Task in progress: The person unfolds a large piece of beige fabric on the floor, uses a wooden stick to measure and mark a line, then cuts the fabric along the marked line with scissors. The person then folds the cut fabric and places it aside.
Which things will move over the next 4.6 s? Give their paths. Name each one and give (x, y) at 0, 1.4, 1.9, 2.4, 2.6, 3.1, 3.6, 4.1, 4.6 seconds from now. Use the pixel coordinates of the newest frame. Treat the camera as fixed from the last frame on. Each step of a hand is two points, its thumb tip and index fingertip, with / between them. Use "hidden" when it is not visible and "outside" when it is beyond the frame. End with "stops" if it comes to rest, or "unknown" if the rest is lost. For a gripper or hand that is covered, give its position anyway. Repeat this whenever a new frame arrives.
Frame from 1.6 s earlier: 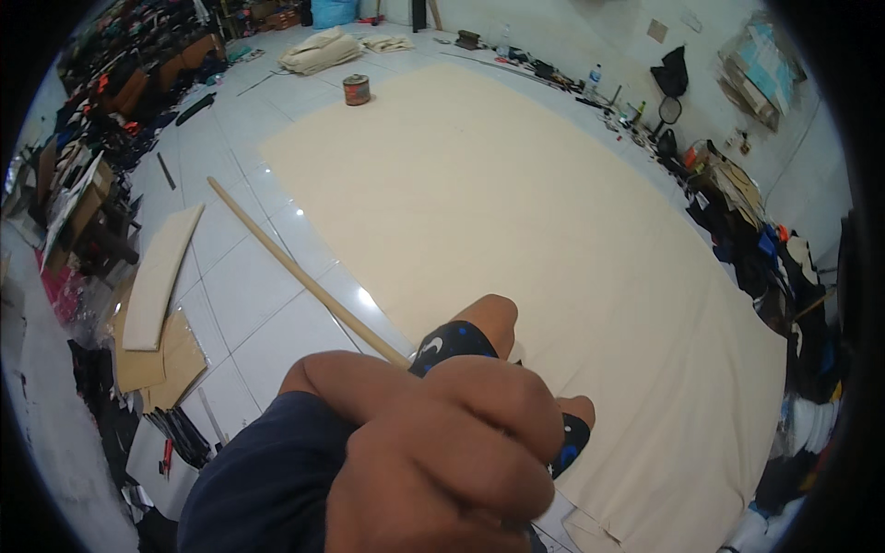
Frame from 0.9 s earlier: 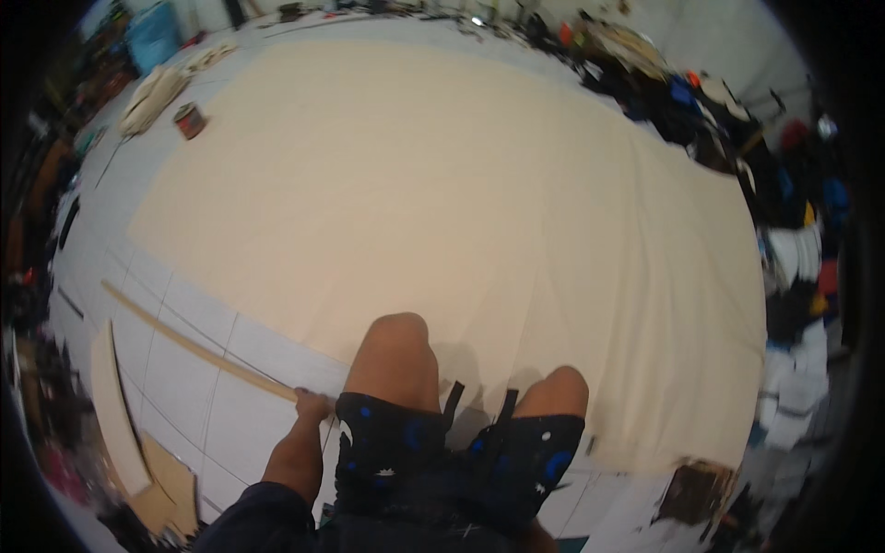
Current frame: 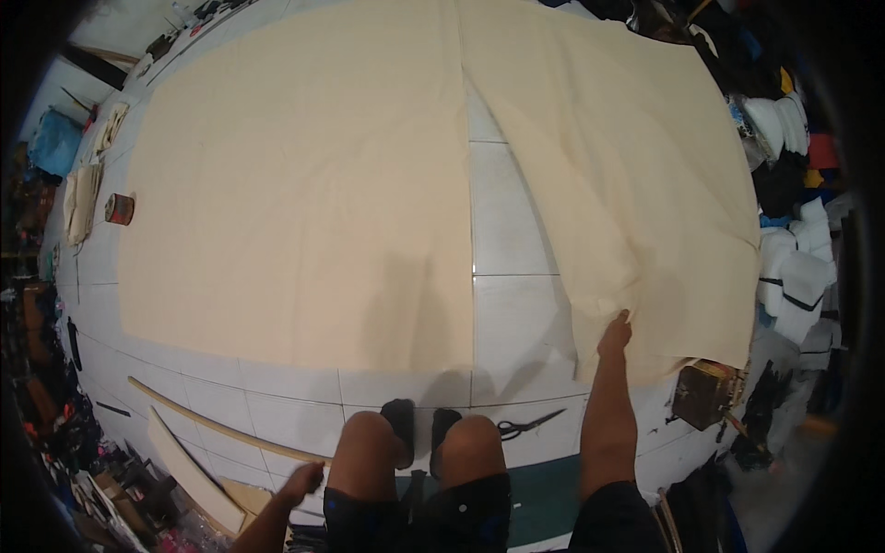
large beige fabric sheet: (629, 187) (735, 91) hidden hidden (129, 19) hidden hidden hidden hidden
left hand: (319, 474)/(319, 478) (296, 445)/(301, 434) outside outside (183, 552)/outside (156, 516)/(160, 521) (36, 354)/(35, 350) (41, 237)/(43, 233) (52, 159)/(60, 144)

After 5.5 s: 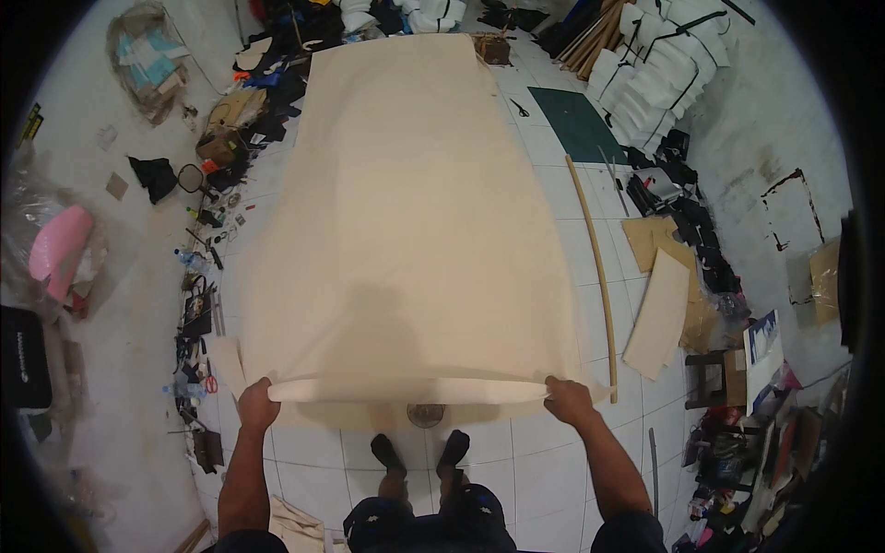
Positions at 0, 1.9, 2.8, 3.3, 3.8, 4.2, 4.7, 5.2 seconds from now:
large beige fabric sheet: (408, 228) (345, 249) (412, 298) (394, 300) (403, 303) (399, 340) (413, 308) (376, 323)
left hand: (276, 395)/(271, 392) (79, 256)/(69, 231) (331, 408)/(330, 405) (317, 400)/(324, 399) (272, 336)/(264, 328) (301, 380)/(297, 374) (300, 394)/(301, 392) (291, 392)/(273, 392)
right hand: (548, 404)/(552, 391) (701, 207)/(713, 200) (503, 383)/(503, 380) (521, 385)/(526, 380) (548, 304)/(555, 301) (547, 376)/(548, 374) (524, 392)/(526, 388) (531, 387)/(534, 385)

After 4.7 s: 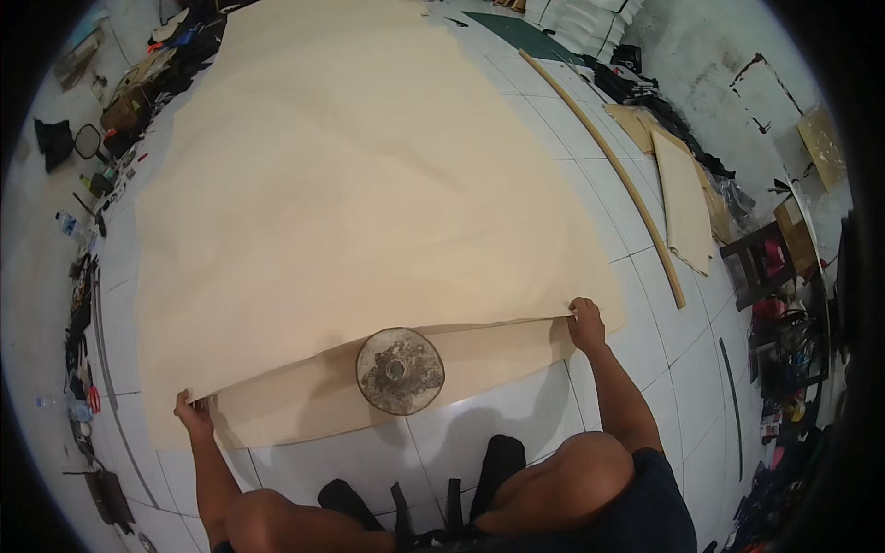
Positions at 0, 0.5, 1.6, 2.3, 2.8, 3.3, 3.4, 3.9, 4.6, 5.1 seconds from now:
large beige fabric sheet: (353, 173) (282, 203) (359, 179) (360, 265) (384, 244) (400, 199) (418, 196) (458, 122) (416, 212) (415, 242)
red cement-filled can weight: (400, 371) (400, 371) (401, 367) (438, 457) stops
left hand: (186, 387)/(190, 385) (167, 382)/(144, 385) (239, 386)/(254, 389) (252, 403)/(260, 409) (247, 401)/(255, 403) (234, 401)/(241, 402) (233, 391)/(237, 388) (94, 307)/(105, 300) (230, 417)/(237, 418) (201, 404)/(207, 399)
right hand: (577, 314)/(578, 305) (586, 303)/(589, 298) (393, 385)/(402, 363) (439, 475)/(453, 460) (429, 467)/(438, 449) (587, 299)/(582, 318) (599, 293)/(593, 303) (671, 154)/(665, 155) (599, 321)/(593, 334) (619, 280)/(614, 290)

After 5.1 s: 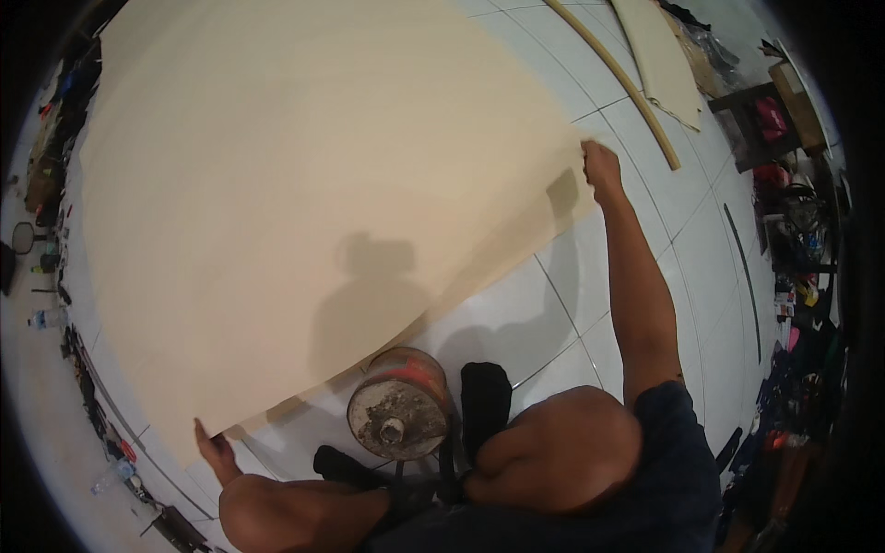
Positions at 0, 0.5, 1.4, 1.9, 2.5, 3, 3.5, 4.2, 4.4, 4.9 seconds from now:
large beige fabric sheet: (304, 173) (322, 157) (316, 148) (330, 210) (249, 268) (192, 268) (202, 273) (198, 251) (194, 272) (208, 293)
left hand: (195, 419)/(200, 410) (227, 400)/(233, 398) (219, 415)/(227, 414) (229, 416)/(233, 412) (193, 423)/(197, 410) (84, 427)/(80, 424) (200, 437)/(205, 436) (206, 440)/(215, 441) (186, 441)/(194, 445) (193, 449)/(202, 451)
right hand: (584, 142)/(581, 155) (603, 175)/(599, 188) (584, 204)/(585, 219) (589, 193)/(601, 177) (455, 290)/(446, 254) (465, 283)/(454, 244) (471, 287)/(459, 244) (466, 287)/(456, 247) stops

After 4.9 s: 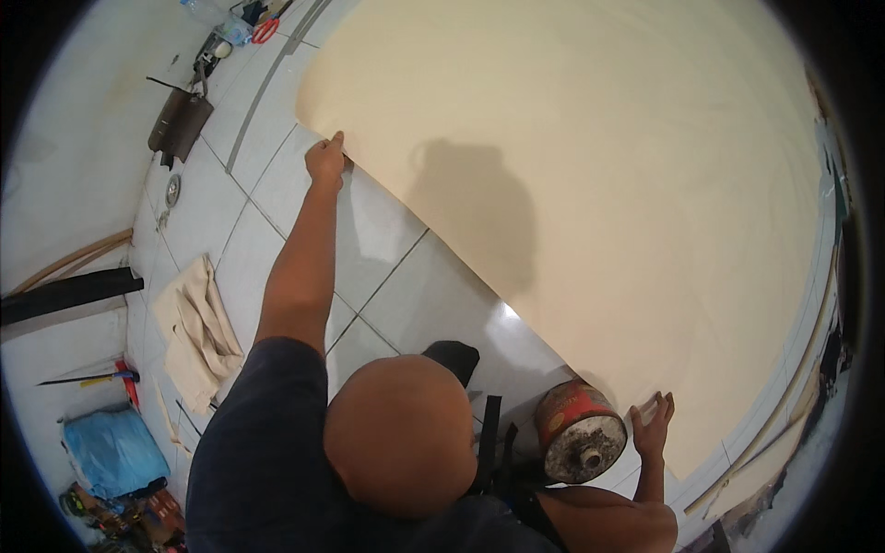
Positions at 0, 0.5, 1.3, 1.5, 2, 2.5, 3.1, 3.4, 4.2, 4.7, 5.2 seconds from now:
large beige fabric sheet: (602, 159) (601, 145) (668, 220) (676, 248) (676, 248) (705, 280) (716, 257) (703, 279) (706, 276) (713, 271) (716, 280)
left hand: (341, 131)/(343, 145) (355, 138)/(352, 153) (476, 251)/(489, 213) (513, 321)/(545, 306) (506, 307)/(541, 296) (512, 313)/(537, 295) (562, 224)/(572, 222) (517, 297)/(533, 298) (513, 294)/(519, 291) (505, 294)/(509, 292) (506, 304)/(518, 301)
right hand: (636, 412)/(661, 395) (636, 416)/(662, 398) (637, 401)/(658, 385) (637, 404)/(660, 392) (666, 431)/(681, 432) (673, 460)/(666, 468) (762, 466)/(762, 457) (695, 467)/(687, 467) (683, 466)/(676, 466) (670, 462)/(661, 467) (670, 462)/(661, 470)

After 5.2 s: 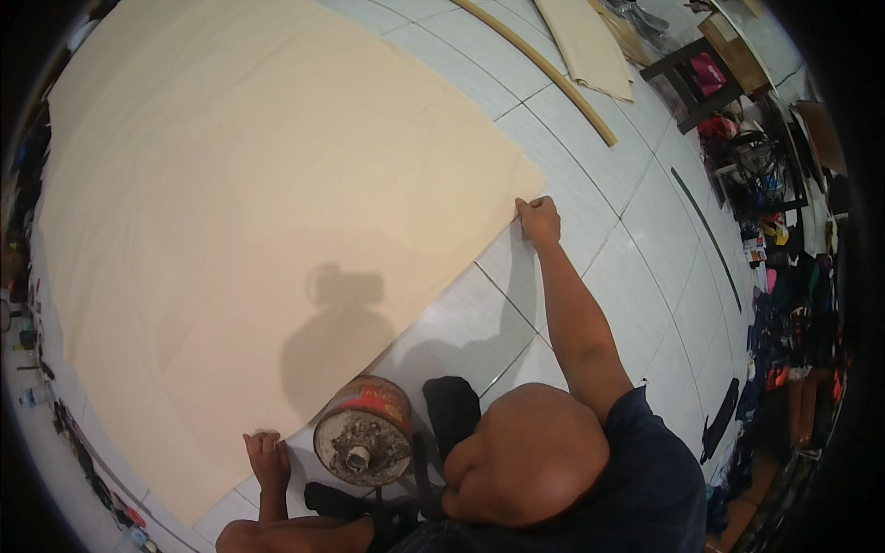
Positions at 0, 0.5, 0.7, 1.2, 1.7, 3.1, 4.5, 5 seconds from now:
large beige fabric sheet: (256, 207) (133, 39) stops
red cement-filled can weight: (362, 433) (362, 433) (362, 433) (362, 433) (362, 433) (258, 369) hidden outside
left hand: (281, 445)/(277, 438) (273, 451)/(266, 438) (256, 466)/(245, 453) (217, 492)/(212, 489) (211, 466)/(197, 461) (259, 415)/(222, 387) unknown
right hand: (520, 201)/(533, 209) (413, 313)/(403, 285) (413, 311)/(402, 286) (421, 304)/(411, 273) (415, 315)/(409, 278) (291, 393)/(276, 371) (758, 200)/(761, 213) outside/(676, 14)

